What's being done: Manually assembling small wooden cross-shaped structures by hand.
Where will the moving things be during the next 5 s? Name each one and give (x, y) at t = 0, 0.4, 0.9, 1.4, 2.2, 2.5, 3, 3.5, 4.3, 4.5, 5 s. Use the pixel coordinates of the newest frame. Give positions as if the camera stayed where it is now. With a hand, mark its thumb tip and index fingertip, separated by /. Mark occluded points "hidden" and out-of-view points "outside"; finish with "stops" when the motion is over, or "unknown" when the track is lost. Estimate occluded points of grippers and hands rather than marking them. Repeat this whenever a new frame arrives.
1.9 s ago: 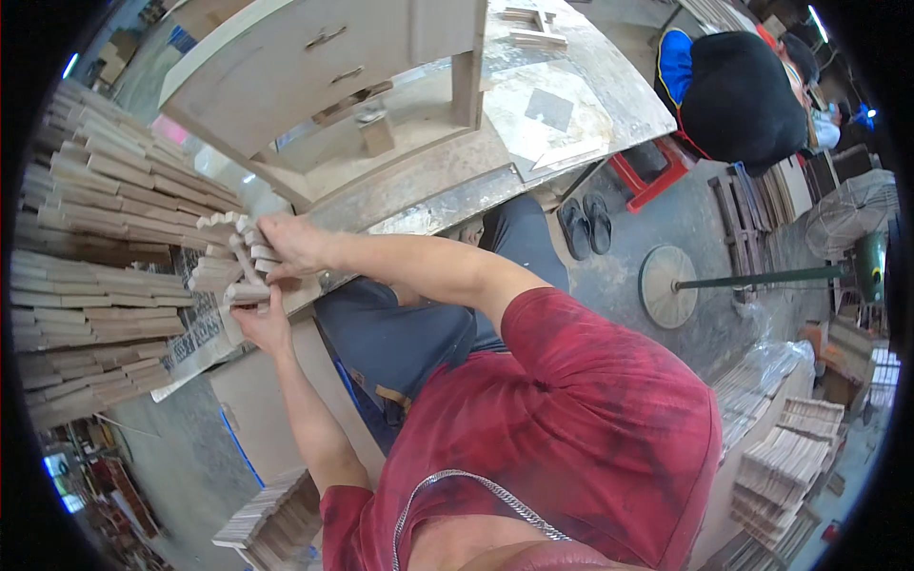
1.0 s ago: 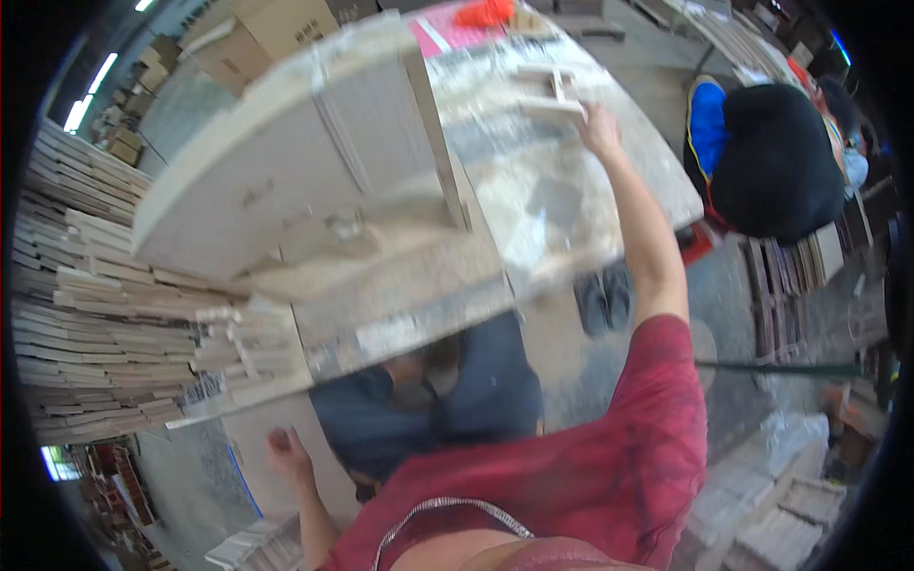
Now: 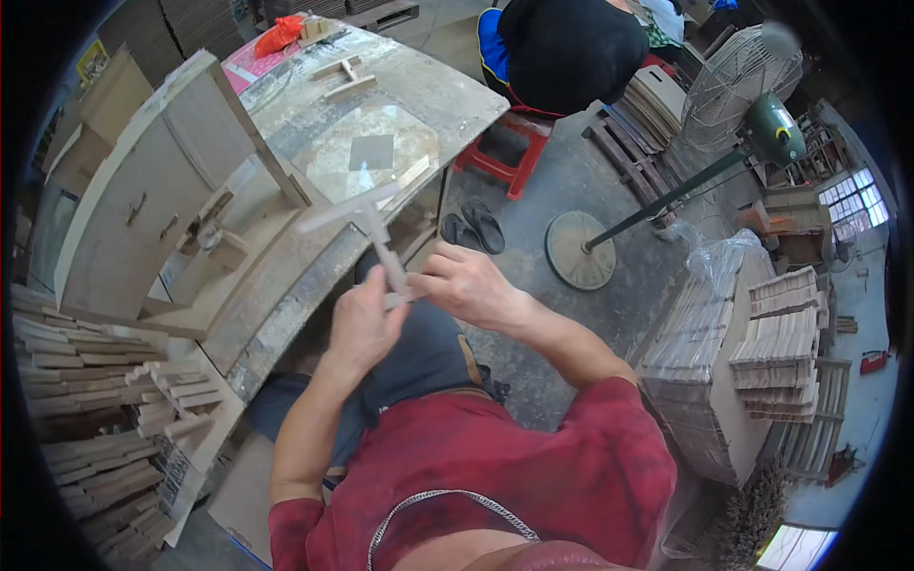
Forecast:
notched wooden H-shaped frame: (381, 243) (294, 323) (294, 305) (288, 318) (264, 334) (255, 351) (256, 356) (252, 363) (262, 319) (274, 295) (255, 284)
left hand: (403, 305)/(389, 273) (345, 371)/(325, 334) (351, 357)/(334, 330) (350, 355)/(332, 330) (331, 350)/(303, 325) (326, 361)/(291, 333) (327, 366)/(298, 341) (323, 371)/(304, 352) (305, 358)/(298, 341) (312, 350)/(305, 332) (307, 340)/(298, 324)
right hand: (435, 293)/(424, 278) (426, 185)/(429, 172) (393, 197)/(409, 172) (400, 185)/(407, 171) (378, 212)/(339, 225) (325, 330)/(290, 306) (302, 347)/(281, 328) (306, 356)/(280, 335) (424, 159)/(417, 162) (406, 163)/(412, 168) (388, 173)/(405, 176)

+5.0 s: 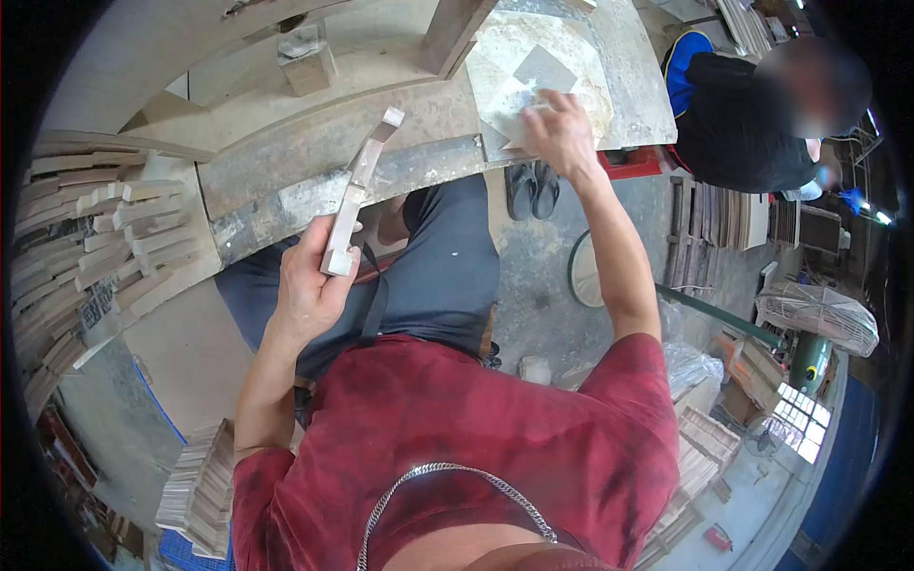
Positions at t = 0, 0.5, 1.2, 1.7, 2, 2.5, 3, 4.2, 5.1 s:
notched wooden H-shaped frame: (357, 186) (358, 193) (353, 210) (331, 215) (333, 237) (336, 227) (298, 227) (296, 303) (197, 257)
left hand: (355, 253)/(352, 226) (354, 260)/(351, 233) (353, 274)/(353, 247) (352, 277)/(337, 248) (349, 291)/(328, 270) (327, 285)/(313, 257) (308, 276)/(289, 250) (283, 355)/(291, 333) (291, 564)/(285, 566)
right hand: (541, 108)/(547, 118) (541, 123)/(544, 114) (529, 100)/(526, 90) (589, 166)/(486, 167) (491, 325)/(393, 245) (368, 309)/(346, 254) (485, 191)/(361, 234) (347, 290)/(334, 249) (249, 259)/(239, 249)

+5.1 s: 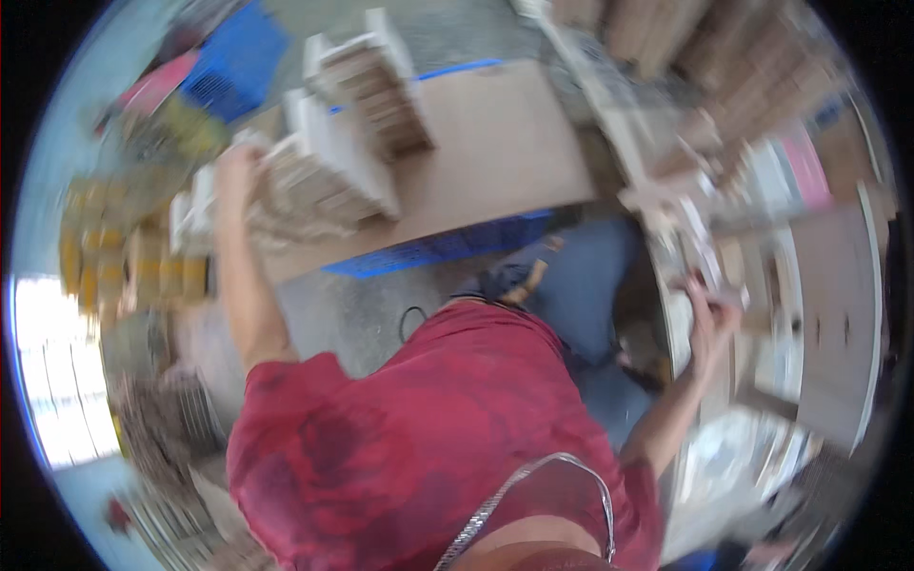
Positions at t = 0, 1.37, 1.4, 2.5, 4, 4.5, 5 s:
notched wooden H-shaped frame: (695, 236) (683, 324) (683, 322) (684, 323) (694, 328) (680, 323) (694, 292)
notched wooden H-shaped frame: (246, 154) (684, 327) (684, 325) (685, 325) (692, 329) (679, 323) (695, 301)
left hand: (253, 170)/(249, 160) (673, 324)/(671, 326) (673, 323)/(671, 325) (684, 329)/(685, 329) (693, 326)/(687, 329) (679, 325)/(674, 333) (677, 313)/(688, 300)
right hand: (690, 280)/(693, 271) (658, 364)/(686, 358) (657, 363)/(685, 357) (661, 369)/(691, 356) (671, 366)/(696, 356) (665, 356)/(682, 345) (686, 376)/(713, 359)

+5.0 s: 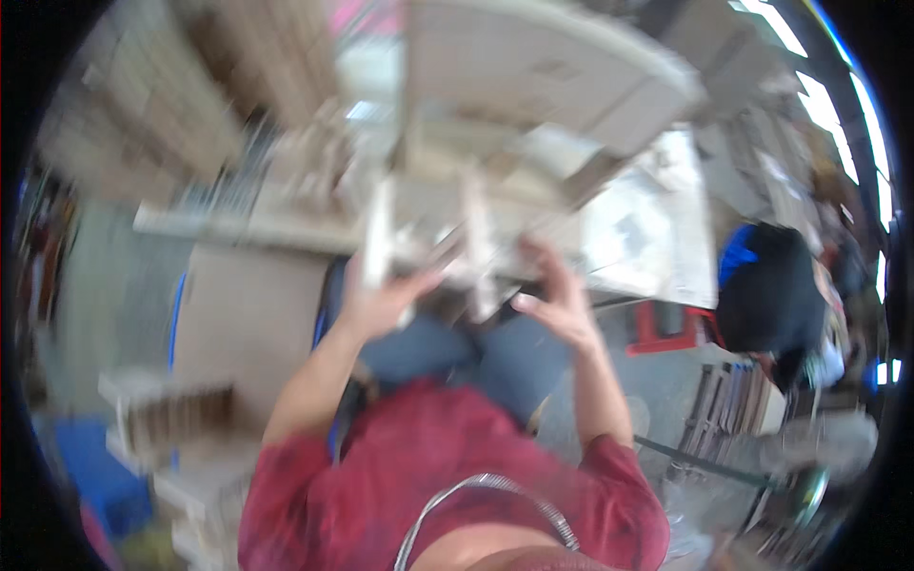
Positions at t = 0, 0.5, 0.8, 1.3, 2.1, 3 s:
notched wooden H-shaped frame: (436, 246) (362, 227) (333, 99) (330, 125) (344, 150) (346, 167)
notched wooden H-shaped frame: (446, 248) (377, 227) (339, 97) (336, 125) (350, 149) (352, 166)
left hand: (444, 278)/(439, 258) (354, 272)/(293, 223) (347, 223)/(288, 204) (349, 210)/(307, 188) (341, 217)/(304, 191) (350, 229)/(299, 196)
right hand: (513, 291)/(519, 242) (437, 190)/(421, 173) (365, 79)/(359, 68) (357, 98)/(354, 93) (384, 135)/(382, 131) (378, 121)/(390, 134)

